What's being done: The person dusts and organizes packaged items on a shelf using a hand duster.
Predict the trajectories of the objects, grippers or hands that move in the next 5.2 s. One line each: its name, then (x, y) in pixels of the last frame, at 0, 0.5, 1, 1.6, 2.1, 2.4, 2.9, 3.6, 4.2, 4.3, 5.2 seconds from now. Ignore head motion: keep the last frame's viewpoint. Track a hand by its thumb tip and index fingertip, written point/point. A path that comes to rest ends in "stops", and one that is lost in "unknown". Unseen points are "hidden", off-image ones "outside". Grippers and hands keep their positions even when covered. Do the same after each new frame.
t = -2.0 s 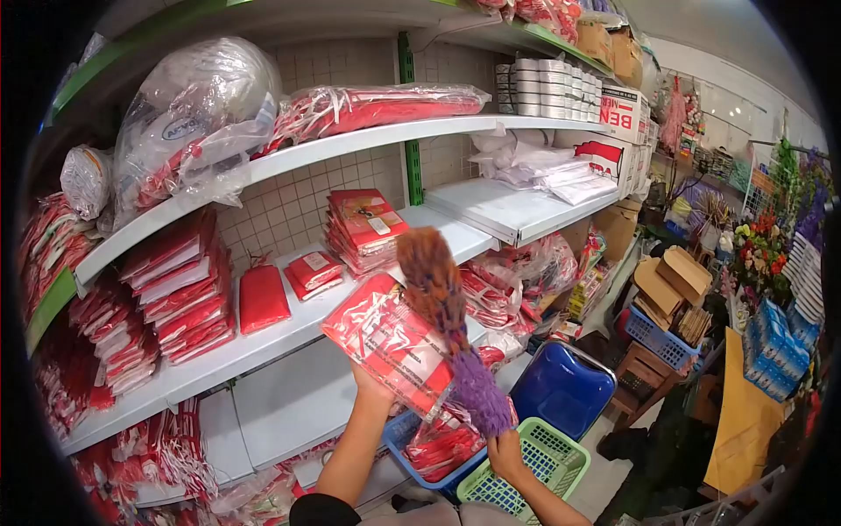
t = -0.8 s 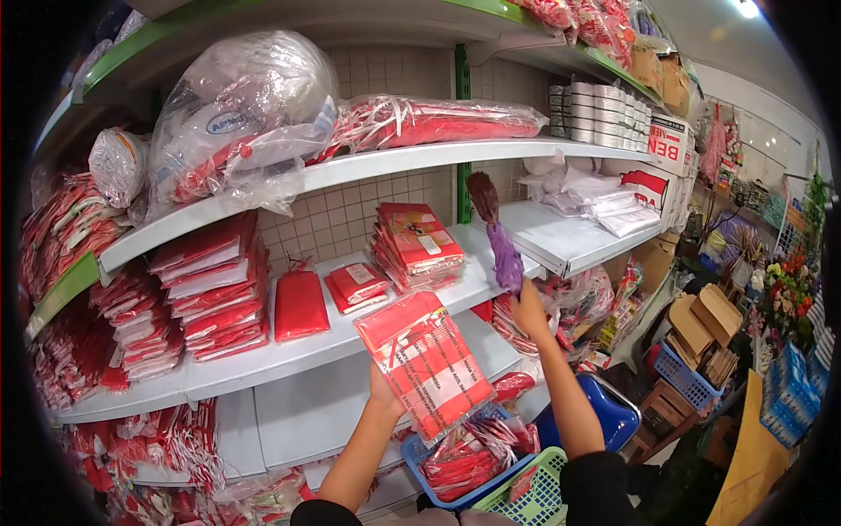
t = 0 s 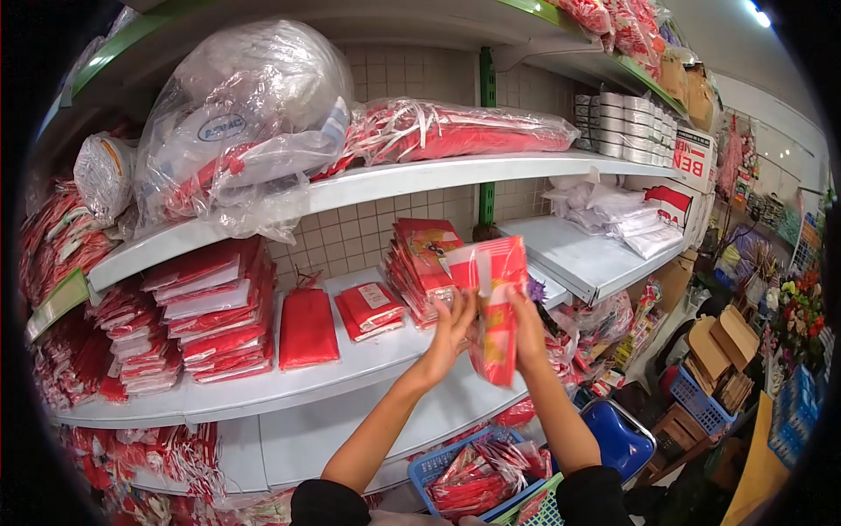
purple and brown feather duster: (532, 285) (532, 285) (532, 285) (532, 285) (532, 285) (532, 285) (532, 285) (532, 285) (532, 285) (532, 285) (514, 268)
red flag packet with gold eagle emblem: (490, 308) (444, 252) (434, 258) (433, 258) (440, 260) stops
red flag packet with gold eagle emblem: hidden hidden hidden hidden hidden hidden hidden (483, 486) (497, 456) (505, 440) (468, 362)
left hand: (439, 302)/(469, 290) (443, 287)/(426, 265) (444, 296)/(429, 263) (446, 300)/(438, 263) (527, 416)/(535, 390) (515, 472)/(519, 449) (468, 488)/(466, 473) (477, 483)/(474, 476) (482, 454)/(483, 441) (477, 432)/(487, 426) (431, 345)/(457, 342)
right hand: (513, 291)/(497, 286) (458, 226)/(463, 224) (445, 237)/(449, 225) (453, 267)/(452, 254) (537, 402)/(539, 393) (540, 471)/(540, 465) (489, 496)/(491, 478) (485, 504)/(493, 486) (514, 453)/(521, 441) (524, 432)/(529, 421) (527, 306)/(539, 308)

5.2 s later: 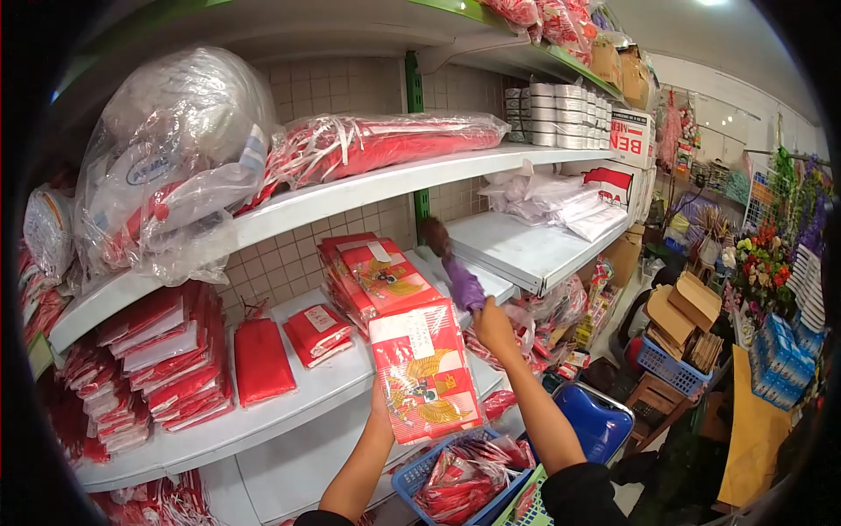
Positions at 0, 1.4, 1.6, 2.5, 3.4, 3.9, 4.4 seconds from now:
purple and brown feather duster: (456, 271) (414, 436) (466, 410) (454, 393) (448, 407) (501, 334) (403, 405)
red flag packet with gold eagle emblem: (423, 372) (437, 414) (414, 426) (438, 448) (419, 440) (477, 469) (468, 443)
left hand: (384, 361)/(409, 354) (380, 429)/(413, 411) (376, 426)/(411, 406) (401, 434)/(441, 425) (373, 432)/(420, 421) (445, 436)/(468, 437) (421, 437)/(455, 431)
right hand: (475, 307)/(487, 307) (503, 512)/(513, 510) (510, 509)/(518, 509) (507, 497)/(511, 499) (514, 489)/(522, 490) (510, 460)/(498, 451) (464, 500)/(482, 496)

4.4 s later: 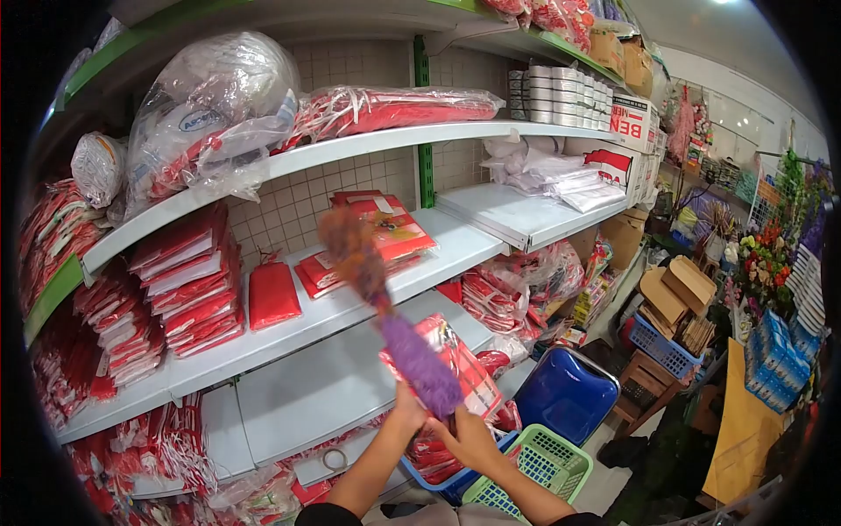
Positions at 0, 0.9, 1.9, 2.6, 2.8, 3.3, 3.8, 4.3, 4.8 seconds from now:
purple and brown feather duster: (390, 322) (410, 364) (393, 331) (458, 213) (449, 225) (457, 230) stops
red flag packet with gold eagle emblem: (447, 370) (410, 350) (401, 344) (385, 315) (384, 314) (417, 254) (395, 228) (384, 217) (370, 218)
left hand: (405, 358)/(436, 359) (363, 344)/(387, 333) (361, 333)/(396, 321) (348, 286)/(386, 284) (351, 283)/(384, 283) (364, 224)/(398, 231) (379, 219)/(372, 221) (358, 216)/(348, 211) (366, 228)/(356, 210)
right hand: (438, 419)/(455, 421) (481, 441)/(490, 442) (459, 414)/(466, 415) (478, 256)/(484, 238) (466, 248)/(476, 228) (433, 259)/(422, 222) (407, 216)/(407, 207) (393, 205)/(401, 184) (375, 212)/(381, 207)

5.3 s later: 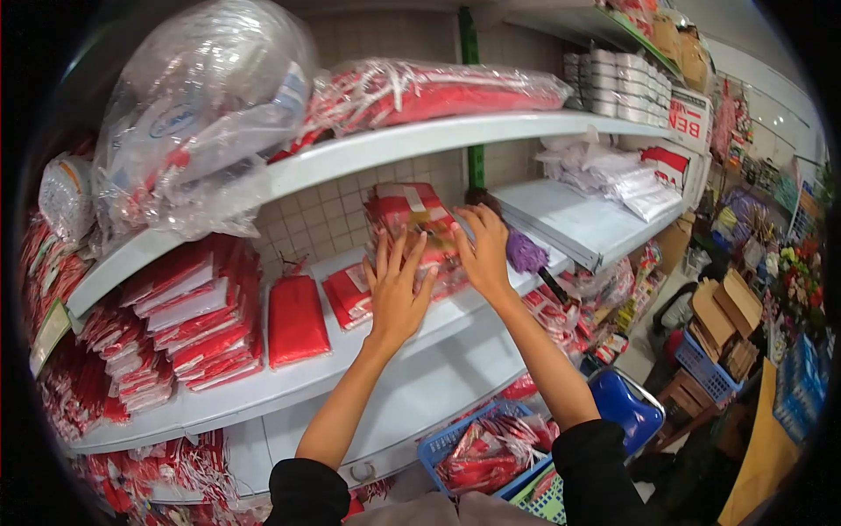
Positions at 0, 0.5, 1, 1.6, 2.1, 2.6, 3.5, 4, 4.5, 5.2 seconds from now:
purple and brown feather duster: (518, 245) (518, 245) (518, 245) (518, 245) (518, 245) (518, 245) (514, 236) (595, 292) (488, 395) (510, 404)
red flag packet with gold eagle emblem: hidden hidden hidden (491, 459) (500, 455) (527, 417) (479, 354) (506, 370) (533, 401) (562, 392)
left hand: (433, 272)/(424, 236) (508, 431)/(522, 414) (479, 464)/(478, 452) (482, 457)/(475, 441) (491, 457)/(489, 446) (489, 394)/(516, 398) (433, 327)/(465, 323) (456, 343)/(497, 337) (469, 390)/(519, 381) (494, 385)/(539, 379)
right hand: (457, 231)/(462, 213) (533, 429)/(539, 419) (501, 480)/(505, 462) (499, 475)/(502, 462) (503, 470)/(511, 459) (548, 406)/(548, 394) (542, 281)/(551, 277) (602, 407)/(593, 424) (559, 492)/(563, 489) (571, 505)/(577, 500)

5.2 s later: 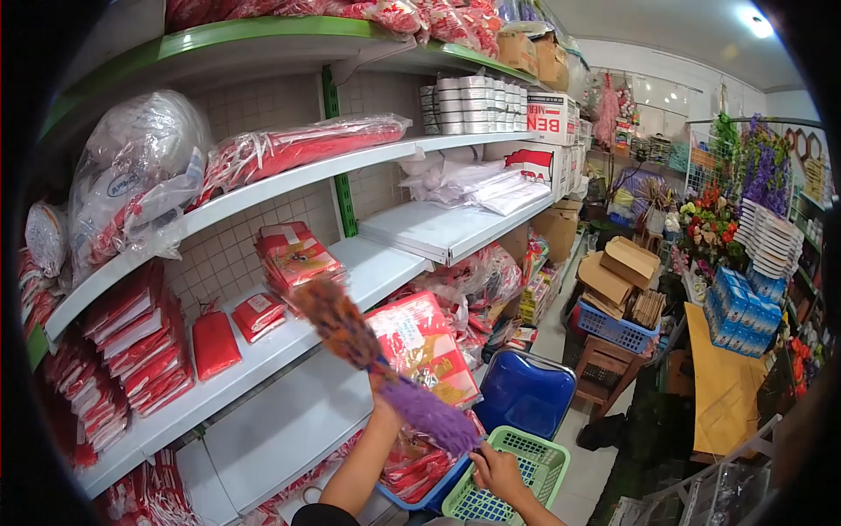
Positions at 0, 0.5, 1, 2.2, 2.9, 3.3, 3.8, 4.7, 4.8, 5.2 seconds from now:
purple and brown feather duster: (385, 376) (466, 342) (399, 376) (444, 283) (356, 391) (345, 399) (399, 336) (364, 245) (359, 246) (343, 243)
red flag packet with gold eagle emblem: (420, 355) (413, 351) (427, 348) (458, 396) (412, 380) (384, 373) (363, 375) (344, 368) (345, 367) (347, 335)
left hand: (363, 360)/(394, 347) (375, 337)/(410, 325) (367, 353)/(402, 341) (407, 381)/(420, 380) (356, 390)/(360, 380) (327, 384)/(342, 379) (318, 362)/(343, 347) (285, 343)/(307, 329) (284, 341)/(305, 327) (296, 314)/(318, 304)
right hand: (473, 456)/(479, 452) (490, 449)/(495, 447) (481, 453)/(486, 448) (458, 410)/(459, 401) (460, 452)/(464, 448) (457, 453)/(459, 451) (453, 435)/(455, 442) (398, 280)/(399, 268) (392, 281)/(393, 262) (320, 356)/(320, 309)

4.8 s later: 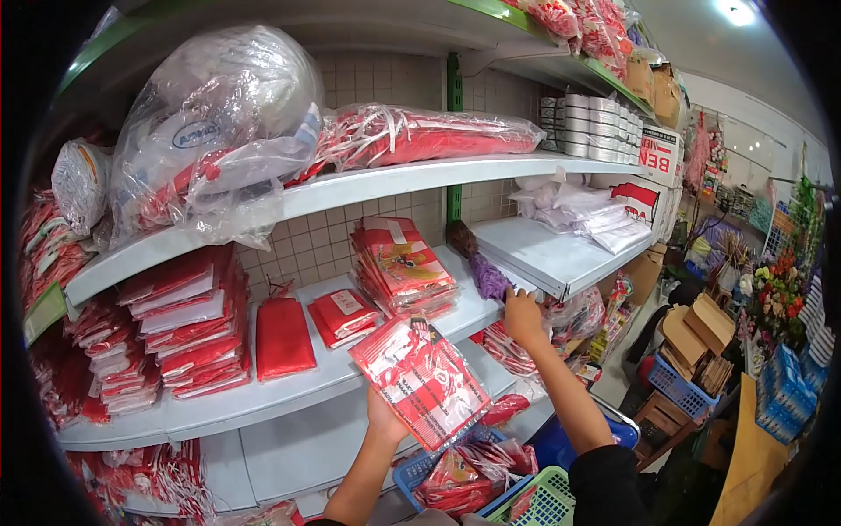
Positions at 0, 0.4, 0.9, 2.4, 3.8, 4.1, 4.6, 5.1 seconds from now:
red flag packet with gold eagle emblem: (420, 383) (434, 351) (450, 283) (459, 299) stops
red flag packet with gold eagle emblem: hidden hidden hidden hidden (460, 464) (459, 464) (468, 451) (511, 399)
left hand: (380, 363)/(410, 351) (415, 345)/(439, 334) (418, 312)/(410, 286) (450, 333)/(435, 293) (444, 481)/(437, 472) (442, 479)/(434, 470) (461, 469)/(458, 459) (480, 395)/(505, 398)
right hand: (506, 309)/(510, 289) (439, 402)/(453, 347) (463, 286)/(469, 237) (459, 331)/(460, 304) (480, 459)/(470, 464) (486, 465)/(481, 468) (485, 465)/(481, 466) (532, 412)/(532, 406)

